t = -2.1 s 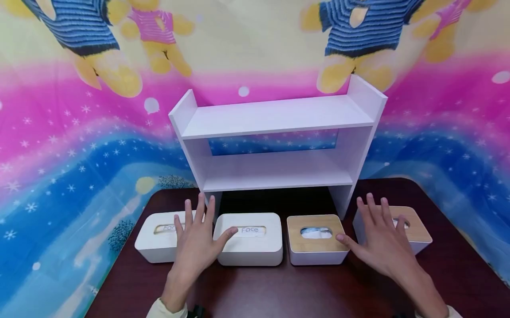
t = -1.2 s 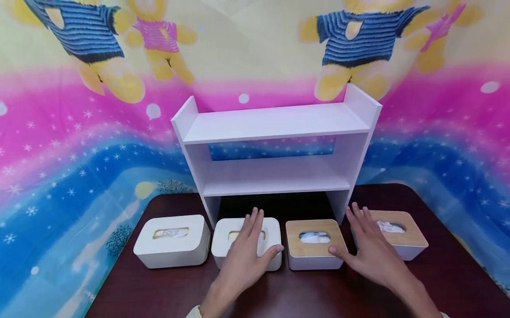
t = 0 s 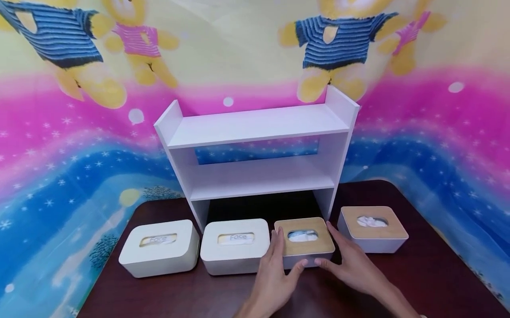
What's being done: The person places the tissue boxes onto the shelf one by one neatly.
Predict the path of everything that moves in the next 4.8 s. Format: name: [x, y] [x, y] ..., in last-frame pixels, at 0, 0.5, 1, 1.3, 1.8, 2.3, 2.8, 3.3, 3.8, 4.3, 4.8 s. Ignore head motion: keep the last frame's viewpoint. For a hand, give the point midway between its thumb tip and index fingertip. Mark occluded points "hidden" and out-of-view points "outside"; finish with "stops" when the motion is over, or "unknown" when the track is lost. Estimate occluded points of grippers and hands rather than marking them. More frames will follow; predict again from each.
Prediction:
wood-lidded white tissue box: [304, 242] [309, 241] [309, 240] [310, 235] [304, 208] [302, 187] [302, 169] [302, 165] stops
left hand: [295, 242] [291, 244] [289, 244] [289, 239] [282, 213] [279, 190] [281, 170] [282, 164] [283, 163] [274, 168] [238, 193]
right hand: [323, 240] [332, 243] [334, 243] [336, 236] [331, 207] [331, 185] [330, 164] [329, 159] [331, 159] [332, 163] [321, 190]

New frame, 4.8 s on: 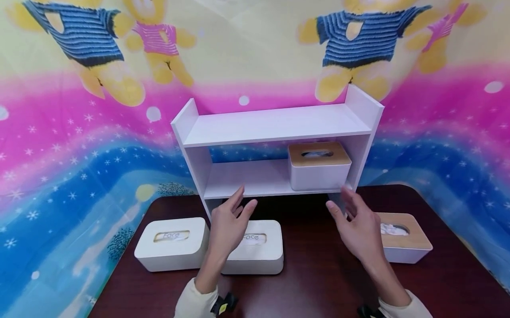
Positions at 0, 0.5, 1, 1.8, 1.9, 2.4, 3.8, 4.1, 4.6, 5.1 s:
cream white tissue box: [249, 246] [249, 246] [249, 246] [248, 247] [248, 247] [250, 246] [257, 233] [257, 231] [253, 226] [248, 211]
left hand: [252, 194] [231, 217] [227, 232] [226, 244] [226, 246] [231, 247] [229, 239] [227, 236] [221, 230] [214, 216]
right hand: [339, 194] [306, 216] [288, 232] [277, 246] [277, 246] [279, 245] [290, 233] [292, 231] [290, 224] [287, 208]

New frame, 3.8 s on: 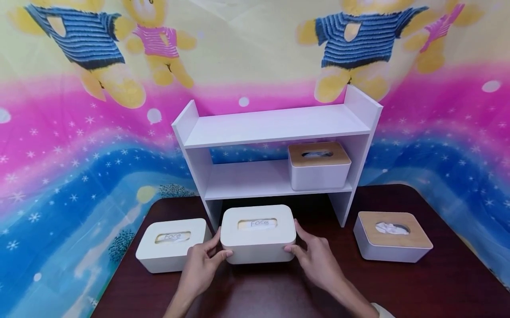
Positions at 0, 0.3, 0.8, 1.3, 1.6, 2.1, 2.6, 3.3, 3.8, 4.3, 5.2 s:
cream white tissue box: [258, 233] [258, 231] [254, 226] [249, 211] [248, 200] [246, 180] [245, 173] [245, 169] stops
left hand: [231, 239] [228, 236] [223, 230] [215, 216] [214, 203] [215, 182] [216, 176] [218, 171] [217, 184] [194, 207] [154, 231]
right hand: [291, 232] [293, 231] [291, 223] [288, 207] [286, 195] [281, 176] [277, 168] [276, 165] [276, 185] [255, 209] [223, 233]

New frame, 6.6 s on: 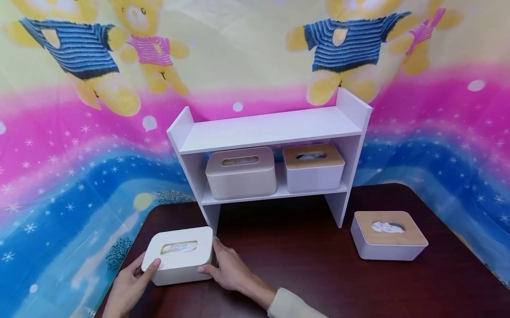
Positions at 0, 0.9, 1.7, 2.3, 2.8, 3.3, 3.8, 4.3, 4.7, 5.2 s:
cream white tissue box: [179, 255] [229, 246] [244, 238] [240, 226] [234, 201] [227, 177] [223, 149] [219, 126] [221, 117] [223, 117]
left hand: [155, 253] [203, 248] [214, 242] [206, 231] [196, 206] [185, 176] [175, 144] [174, 120] [182, 110] [187, 109]
right hand: [207, 251] [260, 241] [279, 235] [278, 221] [276, 193] [272, 163] [269, 131] [262, 109] [258, 99] [260, 98]

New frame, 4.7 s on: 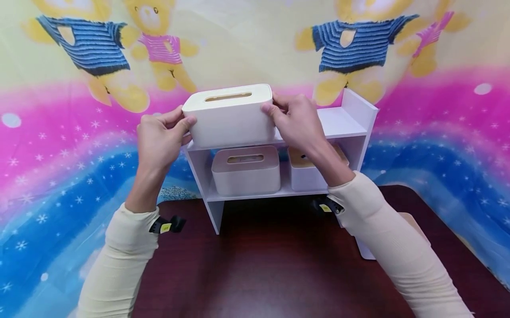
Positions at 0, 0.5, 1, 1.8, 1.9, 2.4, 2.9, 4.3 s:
left hand: [191, 108] [196, 107] [195, 119] [224, 183] [228, 190] [254, 212] [272, 221] [349, 233]
right hand: [266, 99] [267, 97] [277, 115] [307, 183] [311, 193] [330, 213] [344, 214] [418, 225]

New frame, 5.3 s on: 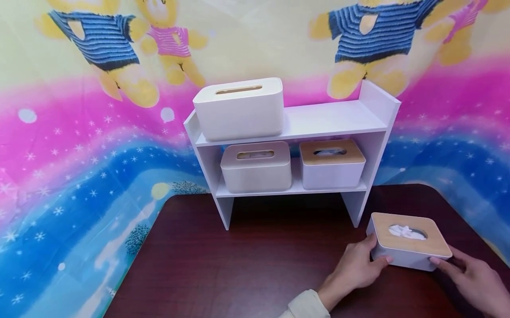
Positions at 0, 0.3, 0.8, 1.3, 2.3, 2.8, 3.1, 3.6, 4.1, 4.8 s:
wood-lidded white tissue box: [408, 240] [404, 246] [384, 242] [360, 237] [333, 214] [335, 185] [337, 164] [347, 130] [343, 105] [338, 102]
left hand: [391, 244] [383, 245] [360, 239] [336, 233] [304, 213] [301, 183] [300, 160] [303, 125] [304, 101] [312, 97]
right hand: [446, 253] [443, 253] [422, 245] [396, 237] [370, 213] [376, 181] [382, 157] [395, 119] [388, 88] [377, 82]

